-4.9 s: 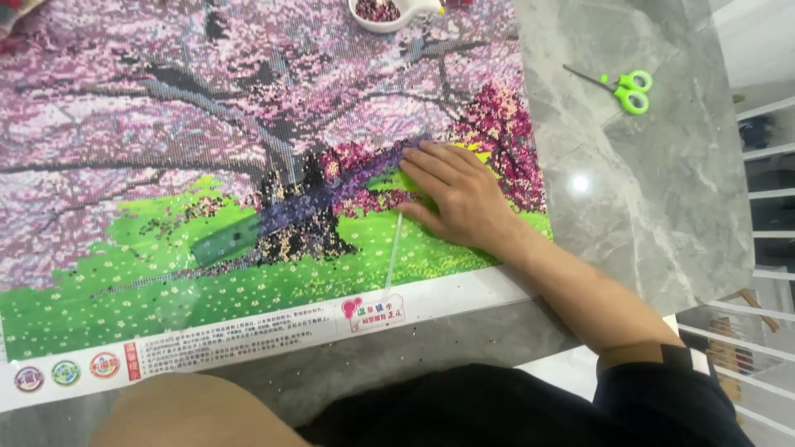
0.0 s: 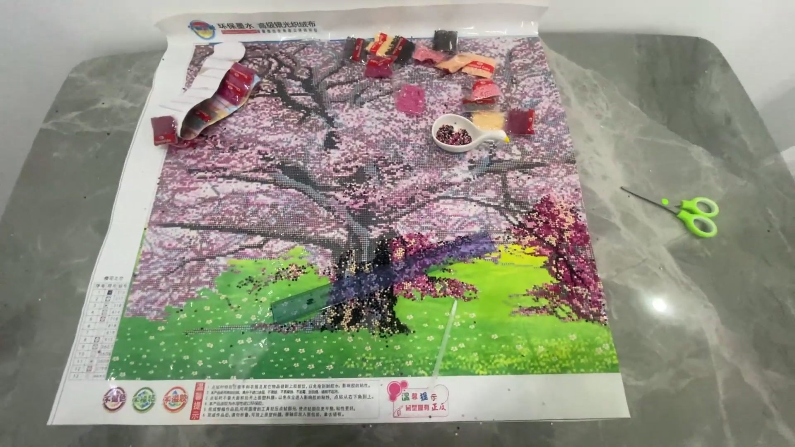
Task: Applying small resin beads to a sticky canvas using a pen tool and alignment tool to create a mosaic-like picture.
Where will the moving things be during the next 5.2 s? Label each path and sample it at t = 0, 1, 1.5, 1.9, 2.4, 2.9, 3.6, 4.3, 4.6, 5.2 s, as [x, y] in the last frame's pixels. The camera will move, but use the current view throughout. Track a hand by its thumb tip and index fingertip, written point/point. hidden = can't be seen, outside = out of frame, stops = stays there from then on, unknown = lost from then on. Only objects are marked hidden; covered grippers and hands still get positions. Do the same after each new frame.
translucent white applicator pen: [447, 333] [447, 333] [447, 333] [447, 333] [451, 312] [441, 322] [429, 309] [418, 296] [401, 273] [410, 276]

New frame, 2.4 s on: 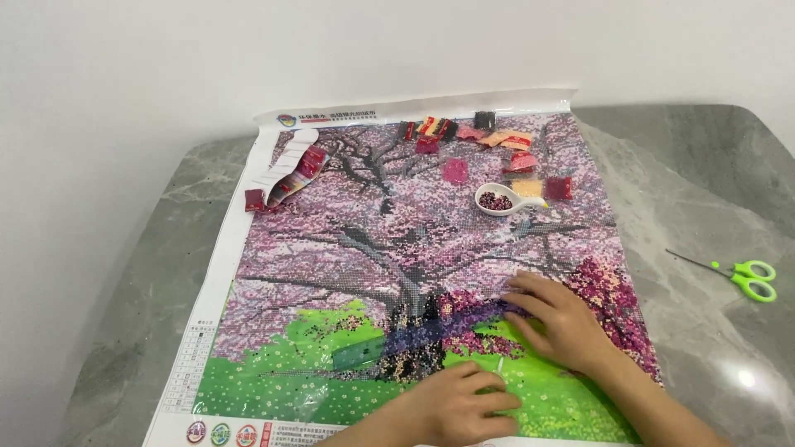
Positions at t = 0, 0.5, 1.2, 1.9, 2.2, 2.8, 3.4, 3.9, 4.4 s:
translucent white applicator pen: [498, 375] [488, 385] [476, 371] [464, 357] [448, 333] [456, 336] [471, 338] [446, 326] [439, 326]
left hand: [513, 433]/[513, 428] [509, 416]/[511, 420] [514, 401]/[508, 403] [469, 361]/[485, 358] [449, 334]/[456, 329] [460, 340]/[464, 331] [474, 353]/[470, 348] [449, 322]/[452, 321] [437, 315]/[443, 313]
right hand: [505, 320]/[502, 298] [504, 324]/[499, 300] [504, 323]/[498, 299] [503, 343]/[491, 328] [501, 338]/[497, 321] [496, 365]/[489, 356] [516, 378]/[484, 321] [504, 403]/[479, 353] [487, 407]/[474, 383]

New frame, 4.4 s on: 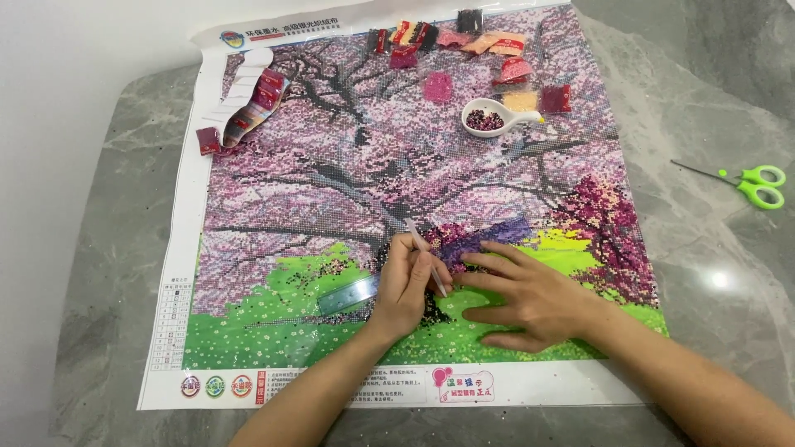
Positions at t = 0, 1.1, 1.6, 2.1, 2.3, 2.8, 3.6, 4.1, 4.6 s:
translucent white applicator pen: [429, 262] [387, 293] [398, 296] [405, 292] [405, 286] [396, 241] [453, 204] [458, 209] [460, 209]
left hand: [425, 253]/[431, 250] [391, 301]/[368, 297] [401, 301]/[378, 302] [415, 297]/[397, 298] [414, 288]/[394, 293] [404, 236]/[388, 237] [467, 214]/[460, 198] [471, 220]/[468, 209] [474, 220]/[473, 212]
right hand: [480, 341]/[467, 319] [512, 245]/[500, 238] [509, 245]/[498, 235] [508, 244]/[500, 232] [513, 252]/[500, 222] [476, 236]/[471, 217] [489, 244]/[499, 245] [488, 246]/[493, 246] [489, 245]/[491, 243]

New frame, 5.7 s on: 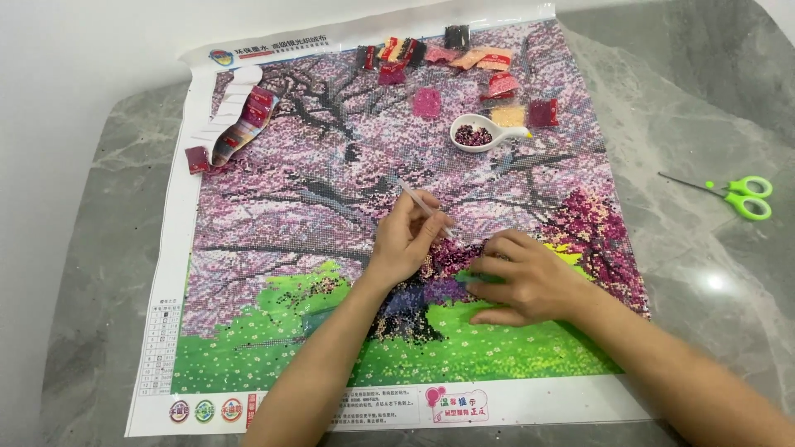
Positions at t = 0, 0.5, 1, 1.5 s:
translucent white applicator pen: [425, 209] [460, 238] [476, 246] [478, 240]
translucent blue ruler: [415, 296] [412, 288] [406, 281] [403, 283]
left hand: [440, 213]/[435, 202] [450, 235]/[456, 232] [437, 267]/[458, 250] [441, 272]/[452, 256]
right hand: [463, 321]/[475, 289] [461, 286]/[469, 257] [463, 273]/[469, 257] [461, 273]/[468, 258]

